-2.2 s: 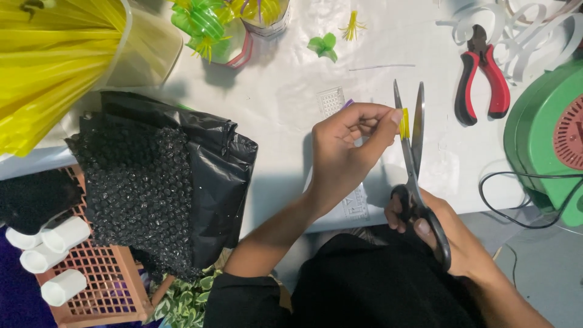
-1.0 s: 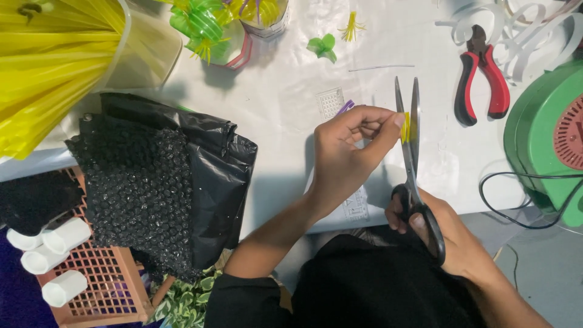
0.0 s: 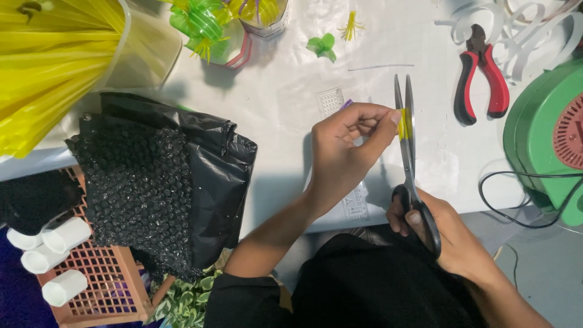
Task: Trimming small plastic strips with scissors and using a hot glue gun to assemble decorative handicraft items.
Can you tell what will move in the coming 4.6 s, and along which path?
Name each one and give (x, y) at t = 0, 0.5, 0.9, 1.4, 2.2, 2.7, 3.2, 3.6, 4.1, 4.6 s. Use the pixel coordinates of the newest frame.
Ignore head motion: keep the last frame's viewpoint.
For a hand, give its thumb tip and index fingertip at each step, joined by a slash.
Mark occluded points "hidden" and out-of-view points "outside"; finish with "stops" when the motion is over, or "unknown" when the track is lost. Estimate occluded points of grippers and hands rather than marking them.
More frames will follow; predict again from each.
black-handled scissors: (410, 179) (411, 182) (411, 181) (410, 180) (410, 180) (409, 182) (408, 181) (409, 182) (441, 185) (454, 146)
small yellow fringed straw piece: (403, 124) (401, 122) (404, 124) (405, 125) (403, 124) (402, 124) (400, 124) (401, 123) (396, 110) (363, 93)
left hand: (394, 118)/(396, 122) (394, 117)/(395, 121) (396, 119)/(398, 124) (398, 120)/(399, 125) (396, 119)/(397, 124) (395, 118)/(395, 123) (394, 117)/(395, 122) (394, 116)/(396, 121) (384, 106)/(386, 112) (349, 85)/(350, 86)
right hand: (409, 210)/(399, 224) (415, 220)/(406, 226) (412, 215)/(398, 223) (411, 215)/(401, 223) (411, 213)/(397, 222) (410, 211)/(398, 226) (410, 211)/(401, 227) (407, 211)/(399, 228) (446, 229)/(411, 226) (430, 182)/(475, 191)

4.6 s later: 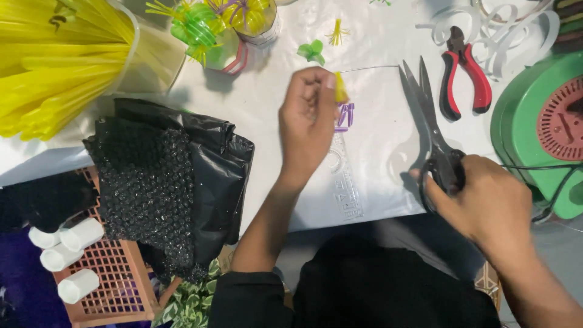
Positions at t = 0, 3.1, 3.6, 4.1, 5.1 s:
black-handled scissors: (436, 138) (420, 106) stops
small yellow fringed straw piece: (340, 87) (299, 90) stops
green plastic flower: (312, 52) (400, 130) (400, 156) (400, 156) (395, 130)
black hot glue gun: hidden (539, 201) (535, 192) (528, 179) (515, 144)
left hand: (330, 82)/(333, 84) (389, 136)/(386, 125) (385, 163)/(378, 154) (384, 156)/(371, 148) (381, 138)/(384, 116)
right hand: (419, 176)/(464, 184) (530, 214)/(507, 213) (475, 294)/(520, 288) (485, 196)/(475, 192) (432, 152)/(441, 165)

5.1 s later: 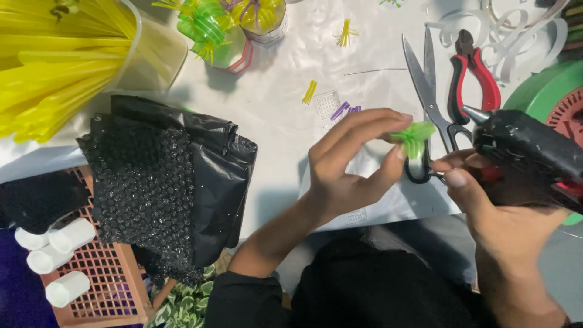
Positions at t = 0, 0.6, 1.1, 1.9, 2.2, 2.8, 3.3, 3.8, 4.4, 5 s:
green plastic flower: (413, 138) (409, 120) stops
black hot glue gun: (533, 155) (514, 147) (501, 159) (498, 154) (496, 153) stops
left hand: (401, 147)/(405, 124) (408, 139)/(399, 106) (395, 135)/(393, 111) (392, 128)/(389, 111) (391, 129)/(393, 113) (388, 129)/(394, 113) stops
right hand: (446, 159)/(454, 174) (467, 163)/(464, 151) (465, 176)/(459, 178) (463, 173)/(466, 192) (460, 171)/(466, 192) (460, 172)/(461, 183) (460, 172)/(459, 182) (460, 171)/(458, 185) (459, 169)/(461, 192) (459, 170)/(462, 190)

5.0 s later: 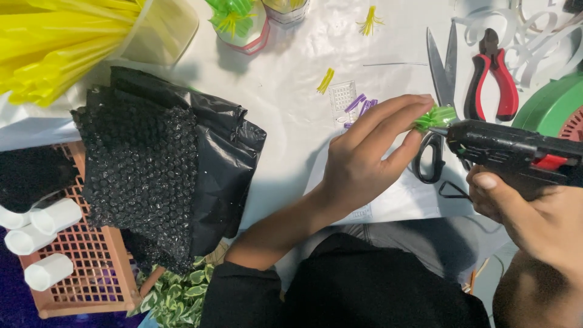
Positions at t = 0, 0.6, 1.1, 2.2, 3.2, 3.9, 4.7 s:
right hand: (479, 171)/(478, 192) (480, 169)/(481, 194) (481, 172)/(484, 191) (482, 170)/(483, 193) (479, 170)/(484, 186) (482, 171)/(482, 188) (479, 170)/(491, 195)

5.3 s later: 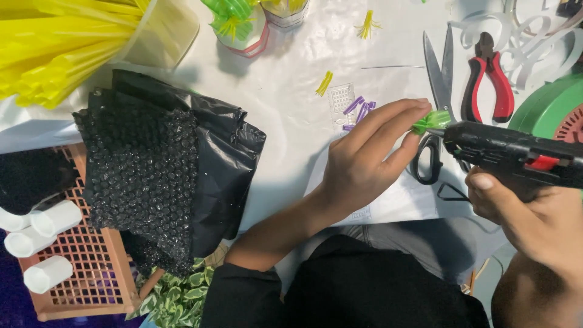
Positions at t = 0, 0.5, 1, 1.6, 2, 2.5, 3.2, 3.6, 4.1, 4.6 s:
right hand: (476, 170)/(490, 200) (477, 171)/(485, 197) (477, 172)/(481, 190) (478, 171)/(479, 194) (478, 169)/(478, 193) (477, 173)/(480, 184) (479, 175)/(477, 186) (479, 170)/(478, 189) (479, 174)/(477, 187) (483, 174)/(473, 177)

